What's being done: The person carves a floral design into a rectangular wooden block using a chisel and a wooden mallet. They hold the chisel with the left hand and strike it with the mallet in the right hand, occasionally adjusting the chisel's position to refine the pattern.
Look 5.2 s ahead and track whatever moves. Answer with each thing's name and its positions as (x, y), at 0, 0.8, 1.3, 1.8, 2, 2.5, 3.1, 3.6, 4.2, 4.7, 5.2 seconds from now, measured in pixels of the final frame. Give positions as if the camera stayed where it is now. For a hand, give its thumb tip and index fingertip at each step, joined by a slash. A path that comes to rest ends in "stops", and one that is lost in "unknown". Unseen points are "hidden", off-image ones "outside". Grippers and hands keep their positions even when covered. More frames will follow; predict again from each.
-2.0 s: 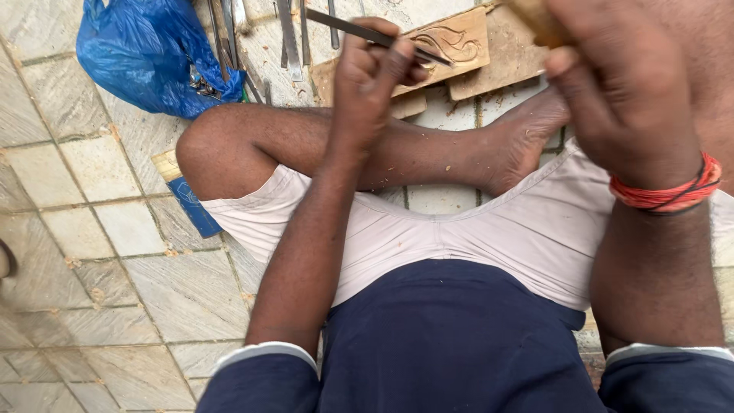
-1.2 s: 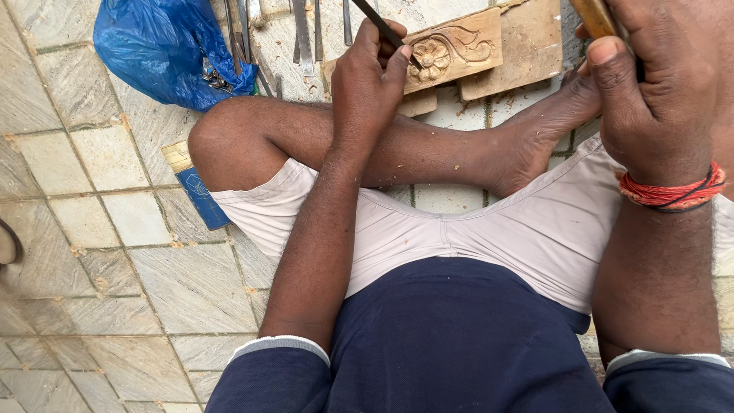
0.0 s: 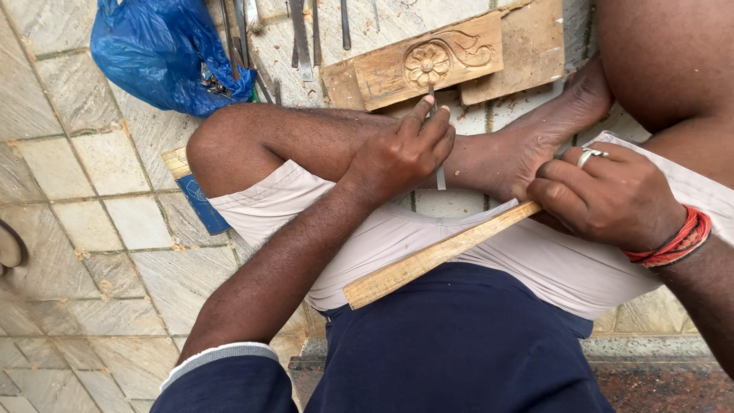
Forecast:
wooden mallet stick: (445, 252) (446, 226) (446, 243) (436, 217) (439, 186) (436, 185) (439, 232) (432, 235) (439, 229) (414, 256) (399, 200)
narrow dark metal chisel: (436, 138) (433, 130) (430, 132) (431, 131) (432, 130) (431, 130) (433, 137) (419, 133) (403, 128) (407, 120) (401, 128)
left hand: (434, 131)/(444, 126) (426, 123)/(440, 120) (423, 122)/(455, 105) (430, 125)/(453, 108) (428, 124)/(452, 109) (426, 123)/(455, 106) (425, 130)/(438, 116) (373, 47)/(383, 36) (398, 118)/(413, 117) (400, 126)/(414, 110) (396, 118)/(419, 108)
right hand: (531, 200)/(539, 184) (524, 176)/(555, 164) (524, 154)/(541, 155) (526, 158)/(534, 153) (521, 151)/(533, 144) (531, 152)/(534, 147) (520, 151)/(530, 151) (516, 174)/(518, 167) (511, 164)/(528, 165) (496, 179)/(518, 171) (488, 180)/(519, 169)

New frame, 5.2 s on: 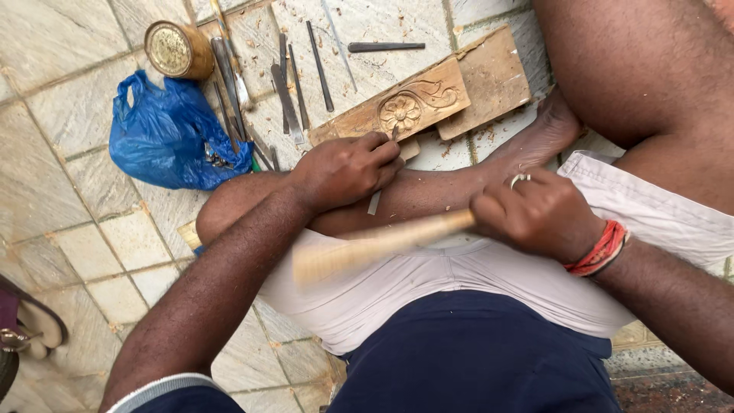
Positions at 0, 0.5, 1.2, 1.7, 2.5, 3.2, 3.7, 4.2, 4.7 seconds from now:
wooden mallet stick: (388, 244) (393, 228) (394, 288) (470, 86) (552, 90) (587, 79) (549, 85) (517, 103) (375, 109)
narrow dark metal chisel: (383, 174) (384, 174) (375, 171) (364, 103) (409, 81) (422, 81) (430, 77) (418, 101) hidden
left hand: (377, 165)/(397, 154) (381, 168)/(393, 159) (388, 140)/(400, 136) (384, 103)/(380, 91) (406, 99)/(406, 49) (407, 105)/(407, 80) (403, 106)/(411, 79) (404, 110)/(405, 99) (395, 124)/(393, 119)
right hand: (470, 216)/(499, 202) (468, 217)/(495, 204) (474, 238)/(491, 216) (505, 162)/(526, 132) (541, 122)/(553, 56) (565, 120)/(596, 58) (522, 123)/(548, 60) (514, 149)/(539, 86) (475, 181)/(461, 139)

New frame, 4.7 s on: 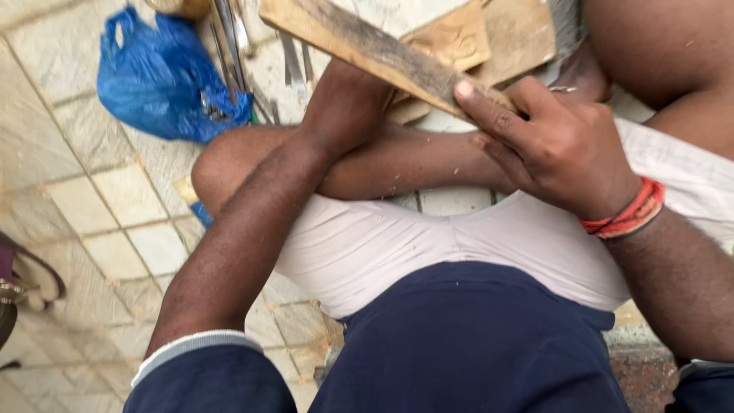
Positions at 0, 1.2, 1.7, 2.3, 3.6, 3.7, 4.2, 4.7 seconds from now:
wooden mallet stick: (378, 54) (579, 43) (596, 44) (597, 44) (596, 2) outside outside outside
narrow dark metal chisel: hidden (400, 58) (375, 42) (385, 39) (255, 22) (247, 20) (215, 9) outside
left hand: (400, 83)/(398, 78) (402, 71)/(403, 61) (398, 60)/(390, 40) (407, 60)/(404, 36) (288, 26)/(277, 14) (267, 32)/(257, 29) (246, 31)/(248, 30) (256, 24)/(251, 17)
right hand: (483, 138)/(471, 87) (559, 111)/(618, 26) (573, 104)/(635, 29) (574, 101)/(632, 20) (585, 69)/outside (585, 64)/outside (598, 52)/outside (599, 52)/outside

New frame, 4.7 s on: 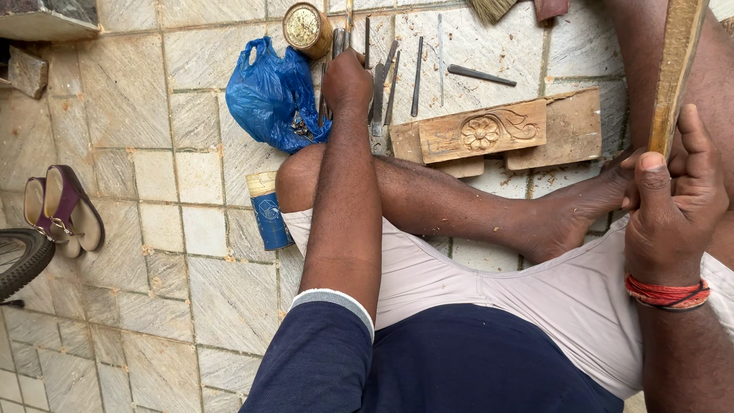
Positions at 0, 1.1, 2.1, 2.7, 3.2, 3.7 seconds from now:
wooden mallet stick: (676, 71) (676, 73) (685, 102) (678, 117) (666, 108) (672, 96)
narrow dark metal chisel: (367, 42) (382, 53) stops
wide flat metal chisel: (377, 100) (377, 100) (388, 47) (481, 108) (375, 58) (398, 58)
left hand: (363, 71)/(360, 66) (376, 98)/(363, 100) (404, 71)/(392, 70) (486, 118)/(484, 104) (376, 76)/(376, 62) (419, 89)/(408, 86)
right hand: (648, 153)/(687, 107) (651, 152)/(686, 114) (664, 157)/(701, 119) (660, 155)/(699, 119) (647, 157)/(685, 121) (652, 161)/(686, 121)

